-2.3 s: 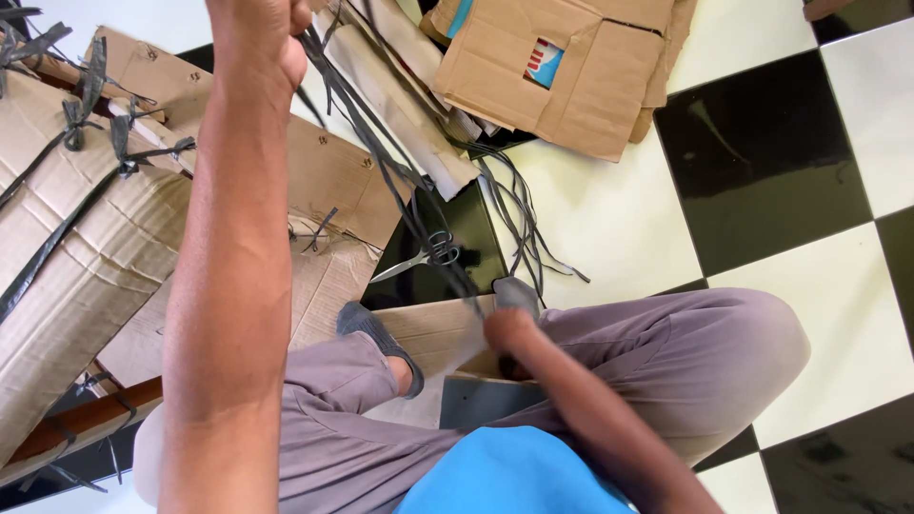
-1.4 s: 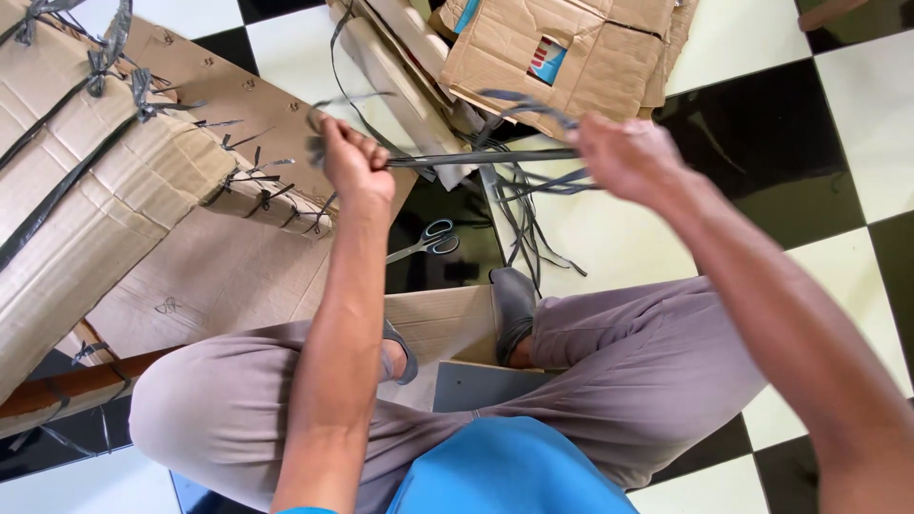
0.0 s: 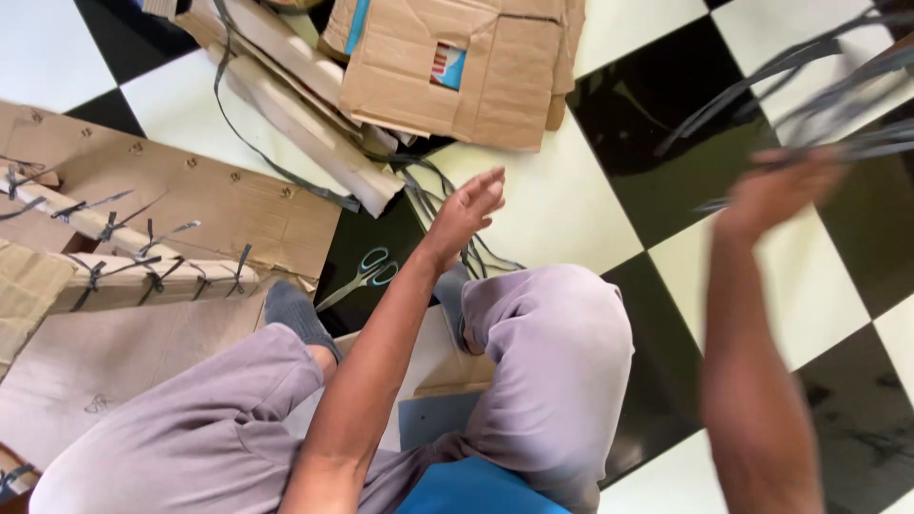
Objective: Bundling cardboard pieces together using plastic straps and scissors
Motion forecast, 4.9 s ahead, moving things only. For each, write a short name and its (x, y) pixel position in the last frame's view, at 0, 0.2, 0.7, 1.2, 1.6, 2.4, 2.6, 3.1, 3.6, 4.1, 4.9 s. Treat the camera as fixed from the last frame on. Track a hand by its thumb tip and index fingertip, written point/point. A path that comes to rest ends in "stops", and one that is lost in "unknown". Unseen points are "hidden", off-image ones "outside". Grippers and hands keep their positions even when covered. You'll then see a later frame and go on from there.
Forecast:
bunch of cut black plastic straps: (817, 114) (684, 137) (598, 134) (569, 142) (564, 140) (566, 120) stops
long black plastic strap: (246, 143) (246, 143) (246, 143) (246, 143) (246, 143) (300, 156) (295, 157) (329, 178) (311, 174) (306, 174) (254, 158)
left hand: (503, 183)/(503, 166) (490, 218)/(492, 205) (474, 230)/(463, 206) (411, 247)/(408, 238) (376, 245)/(368, 240) (383, 195)/(378, 173) (422, 201)/(420, 182) (430, 210)/(429, 201) (432, 217)/(438, 210) (333, 154)/(357, 161) (291, 155)/(327, 168)
right hand: (828, 160)/(811, 145) (652, 204)/(652, 205) (494, 193)/(479, 191) (462, 215)/(459, 236) (503, 207)/(514, 205) (464, 156)/(468, 141) (442, 116)/(451, 121) (396, 148)/(407, 163) (402, 152)/(399, 167) (410, 238)/(412, 237) (401, 256)/(409, 262)

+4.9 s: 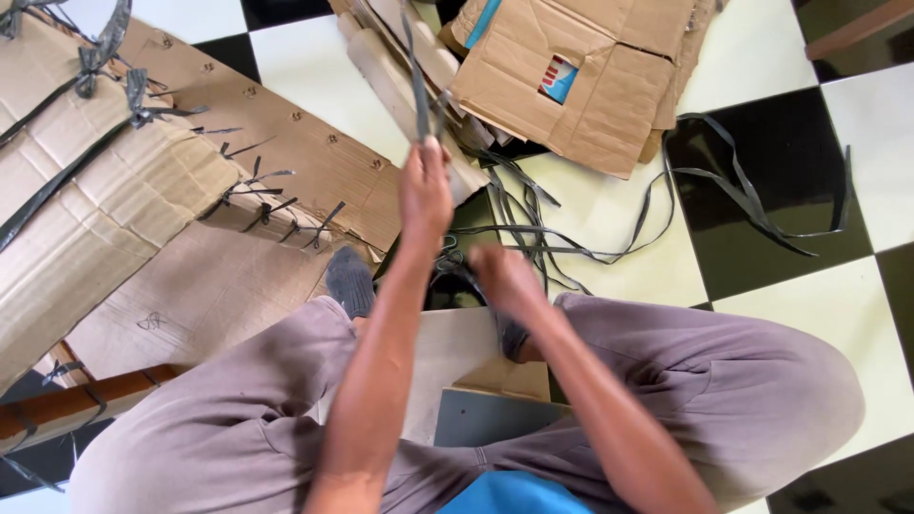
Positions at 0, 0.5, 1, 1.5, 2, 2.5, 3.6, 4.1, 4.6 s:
long black plastic strap: (424, 136) (515, 210) (513, 241) (445, 204) (415, 191) (397, 188) (301, 194) (280, 201) (320, 189)
left hand: (429, 140)/(451, 162) (508, 290)/(504, 289) (471, 383)/(465, 377) (447, 212)/(460, 225) (417, 197)/(436, 207) (398, 195)/(419, 194) (307, 202)/(311, 194) (286, 222)/(292, 217) (331, 208)/(352, 209)
right hand: (476, 265)/(480, 273) (510, 94)/(507, 115) (538, 127)/(522, 142) (455, 250)/(453, 251) (435, 318)/(438, 318) (437, 332)/(443, 334) (508, 271)/(516, 275) (689, 149)/(710, 152) (701, 98)/(705, 82)

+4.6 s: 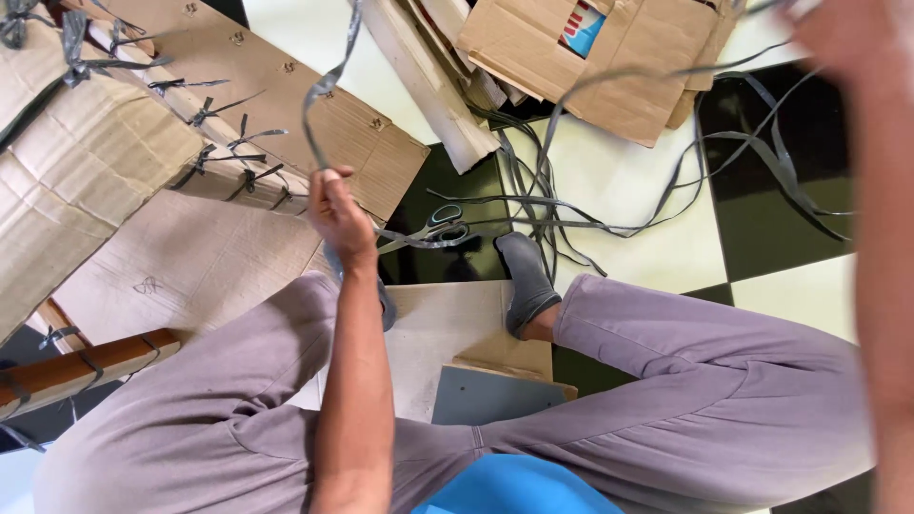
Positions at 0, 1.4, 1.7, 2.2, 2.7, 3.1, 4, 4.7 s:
scissors with black and teal handles: (434, 228) (434, 228) (434, 228) (408, 240) (422, 214) (426, 210) (469, 132) (368, 211)
long black plastic strap: (320, 157) (344, 140) (337, 149) (351, 162) (372, 138) (364, 136) (339, 133) (363, 143)
left hand: (332, 178)/(354, 179) (321, 180)/(333, 154) (279, 187)/(300, 183) (308, 164)/(328, 147) (347, 155)/(353, 162) (369, 163)/(371, 169) (325, 149)/(334, 153) (356, 156)/(356, 159)
right hand: (744, 62)/(750, 43) (361, 195)/(333, 181) (415, 182)/(414, 182) (459, 238)/(452, 224) (455, 236)/(469, 229) (454, 225)/(469, 227) (483, 152)/(521, 115) (460, 226)/(414, 217)

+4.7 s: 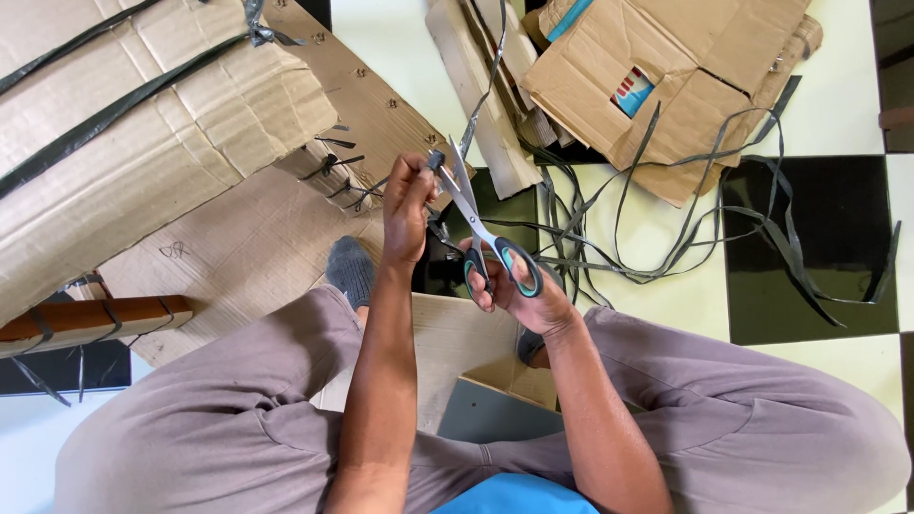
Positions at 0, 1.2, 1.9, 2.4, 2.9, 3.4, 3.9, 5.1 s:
scissors with black and teal handles: (480, 230) (467, 283) (478, 329) stops
long black plastic strap: (440, 160) (417, 149) (481, 191) (539, 223) (489, 172) (475, 153) (491, 127) (543, 159)
left hand: (430, 171)/(430, 173) (424, 166)/(418, 164) (505, 217)/(505, 207) (521, 298)/(526, 287) (491, 188)/(496, 206) (483, 152)/(487, 179) (484, 141)/(495, 170) (490, 280)/(489, 281)
right hand: (519, 256)/(468, 238) (465, 311)/(473, 279) (507, 182)/(470, 200) (548, 126)/(533, 145) (472, 246)/(474, 238) (454, 333)/(462, 329) (482, 267)/(471, 250) outside

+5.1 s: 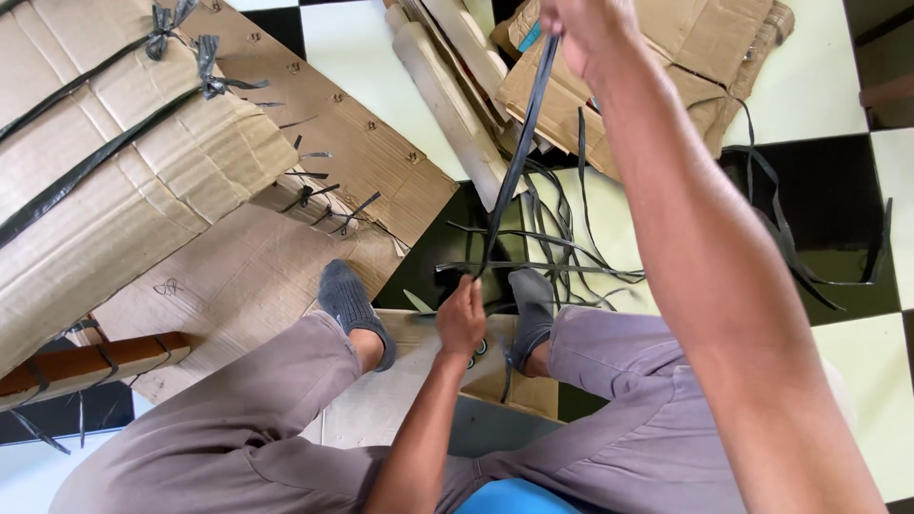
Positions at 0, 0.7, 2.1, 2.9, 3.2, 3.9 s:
long black plastic strap: (517, 164) (490, 171) (480, 195) (504, 171) (492, 178) (442, 185)
left hand: (478, 286)/(478, 287) (481, 186)/(490, 184) (486, 107)/(495, 129) (524, 9)/(546, 31) (513, 56)/(532, 71) (438, 208)/(458, 220)
right hand: outside (479, 201)/(477, 212) (478, 254)/(464, 270) (488, 245)/(481, 247) (484, 244)/(467, 244) (492, 274)/(480, 290)

